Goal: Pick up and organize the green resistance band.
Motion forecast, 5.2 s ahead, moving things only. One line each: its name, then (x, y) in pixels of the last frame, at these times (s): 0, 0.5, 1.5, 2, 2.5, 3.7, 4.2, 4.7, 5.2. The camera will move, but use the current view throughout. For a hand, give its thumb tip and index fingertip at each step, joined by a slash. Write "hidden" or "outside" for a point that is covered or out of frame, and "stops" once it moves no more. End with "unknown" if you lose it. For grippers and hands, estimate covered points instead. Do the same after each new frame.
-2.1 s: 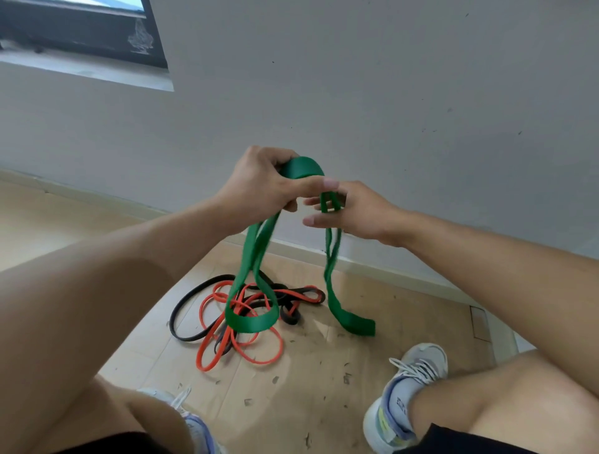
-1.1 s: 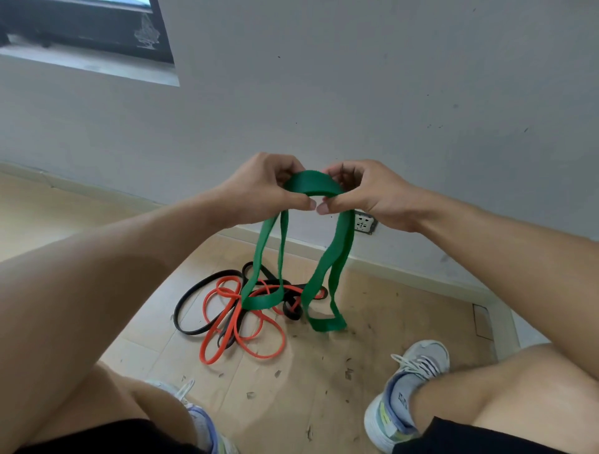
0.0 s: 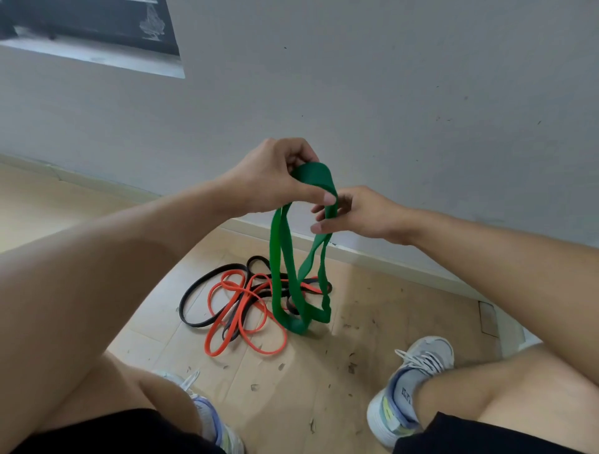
green resistance band: (314, 176) (312, 164) (308, 209) (338, 257) (304, 207) (305, 207) (301, 206) (306, 200) (309, 158)
left hand: (335, 197)/(318, 177) (325, 180)/(311, 163) (318, 116)/(298, 86) (275, 229)/(274, 181) (304, 225)/(297, 213) (299, 218)/(294, 208) (298, 219)/(291, 209) (310, 214)/(307, 203) (302, 179)/(296, 172)
right hand: (313, 229)/(314, 215) (332, 214)/(328, 202) (291, 258)/(301, 252) (317, 245)/(306, 222) (310, 229)/(313, 194) (331, 233)/(332, 213) (342, 237)/(341, 216) (316, 234)/(308, 203) (322, 186)/(320, 170)

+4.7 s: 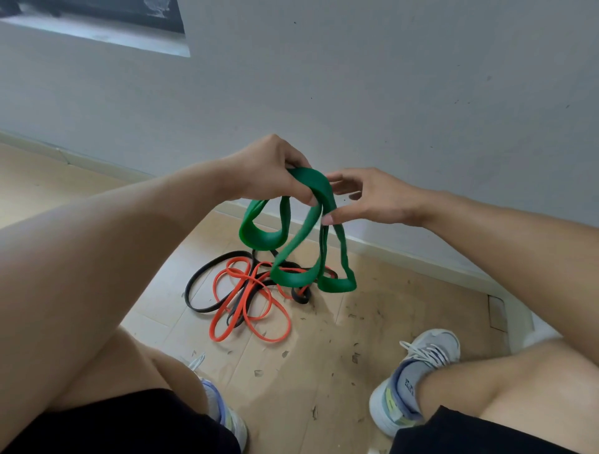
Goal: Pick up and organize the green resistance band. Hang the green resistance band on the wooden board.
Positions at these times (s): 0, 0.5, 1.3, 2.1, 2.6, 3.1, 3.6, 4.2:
green resistance band: (314, 185) (317, 141) (318, 132) (384, 19) outside outside hidden hidden
left hand: (317, 201)/(315, 188) (309, 163)/(303, 156) (324, 143)/(314, 139) (379, 44)/(362, 29) outside outside unknown
right hand: (323, 222)/(316, 190) (330, 170)/(328, 154) (337, 161)/(339, 138) (395, 42)/(407, 10) outside outside unknown

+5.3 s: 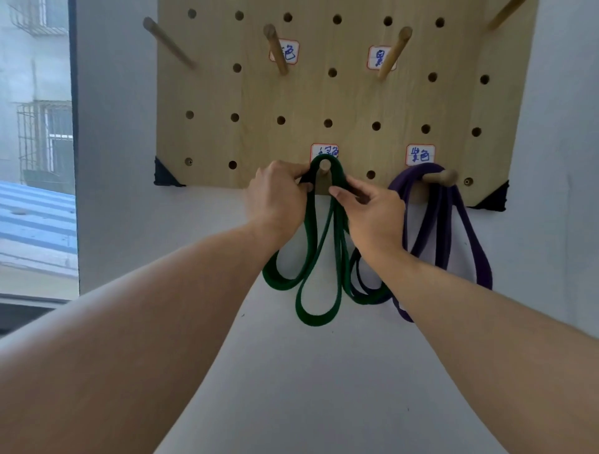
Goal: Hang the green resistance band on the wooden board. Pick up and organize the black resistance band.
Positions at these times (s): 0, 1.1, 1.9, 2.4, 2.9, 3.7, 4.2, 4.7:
green resistance band: (326, 159) (328, 158) (325, 160) (322, 159) (316, 167) stops
left hand: (305, 179)/(315, 163) (303, 183)/(312, 162) (301, 183)/(317, 163) (289, 287)/(274, 229) outside/(138, 419) outside outside outside
right hand: (333, 188)/(345, 169) (336, 186)/(343, 165) (334, 173)/(325, 155) (318, 251)/(326, 228) outside/(179, 425) outside outside outside

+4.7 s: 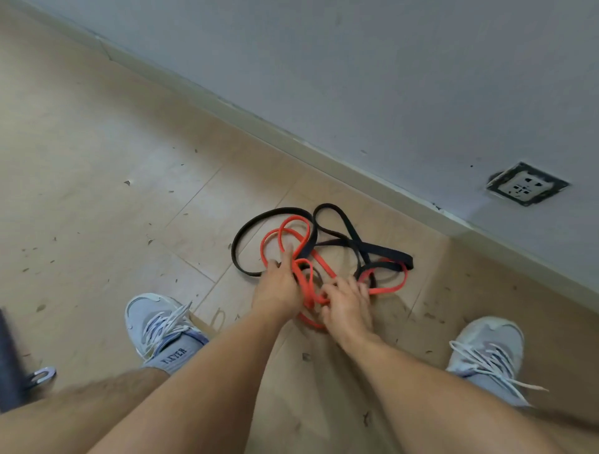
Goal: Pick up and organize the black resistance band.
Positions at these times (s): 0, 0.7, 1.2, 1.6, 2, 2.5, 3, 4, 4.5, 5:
black resistance band: (323, 243) (319, 253) (320, 224) (422, 207) (497, 222) (462, 242) (420, 202) (406, 131) (486, 142) (405, 170)
orange resistance band: (309, 281) (302, 312) (307, 318) stops
left hand: (303, 280)/(295, 246) (285, 329)/(272, 315) (324, 261)/(294, 228) (394, 186)/(360, 161) (592, 172)/(517, 134) (465, 219)/(408, 189) (427, 116)/(436, 151) outside/(288, 20) (352, 150)/(330, 191) (417, 202)/(407, 183)
right hand: (322, 307)/(319, 296) (328, 297)/(328, 295) (349, 200)/(349, 205) (414, 89)/(412, 123) outside/(495, 2) (447, 57)/(465, 136) (500, 44)/(448, 68) (426, 187)/(441, 163) (515, 73)/(512, 15) (410, 186)/(408, 137)

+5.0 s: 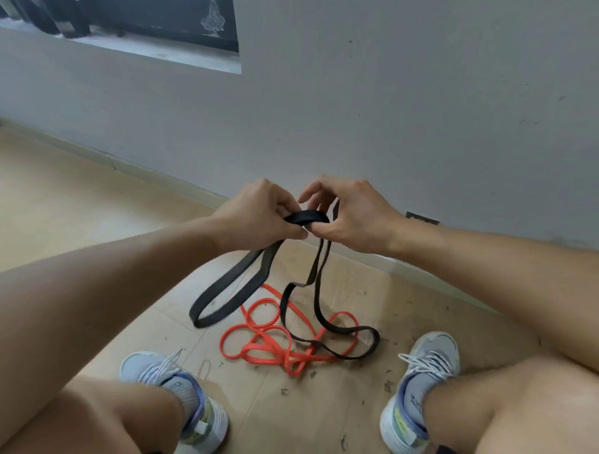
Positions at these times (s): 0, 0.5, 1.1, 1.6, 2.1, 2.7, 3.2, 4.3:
black resistance band: (309, 218) (322, 216) (313, 204) (306, 185) (301, 196) (293, 191) (300, 182) (300, 179)
left hand: (310, 231)/(305, 223) (285, 199)/(285, 184) (324, 206)/(313, 214) (310, 199)/(296, 197) (314, 205)/(310, 198) (305, 207)/(304, 174) (312, 200)/(306, 172) (318, 193)/(306, 168)
right hand: (308, 225)/(300, 202) (311, 241)/(320, 237) (313, 235)/(316, 207) (327, 220)/(333, 195) (312, 221)/(311, 199) (314, 220)/(311, 210) (311, 231)/(304, 218) (325, 225)/(314, 207)

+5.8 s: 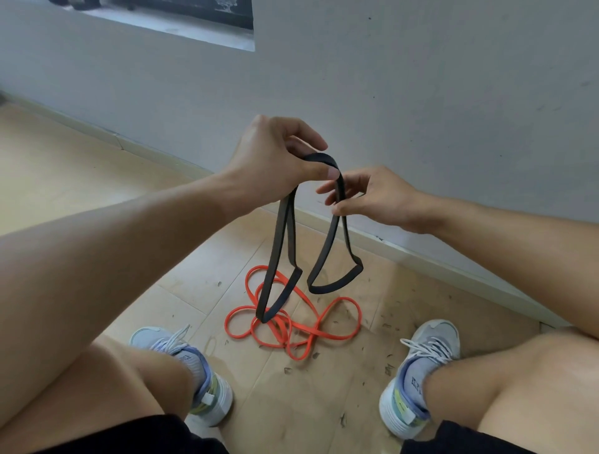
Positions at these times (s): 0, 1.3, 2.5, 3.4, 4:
black resistance band: (320, 160) (311, 213) (309, 212) (305, 201) (315, 180)
left hand: (339, 171)/(324, 149) (224, 226)/(222, 187) (307, 219)/(304, 219) (309, 207)/(309, 209) (315, 194)/(311, 189)
right hand: (331, 208)/(319, 193) (317, 230)/(322, 226) (324, 236)/(327, 218) (312, 225)/(312, 216) (324, 207)/(323, 180)

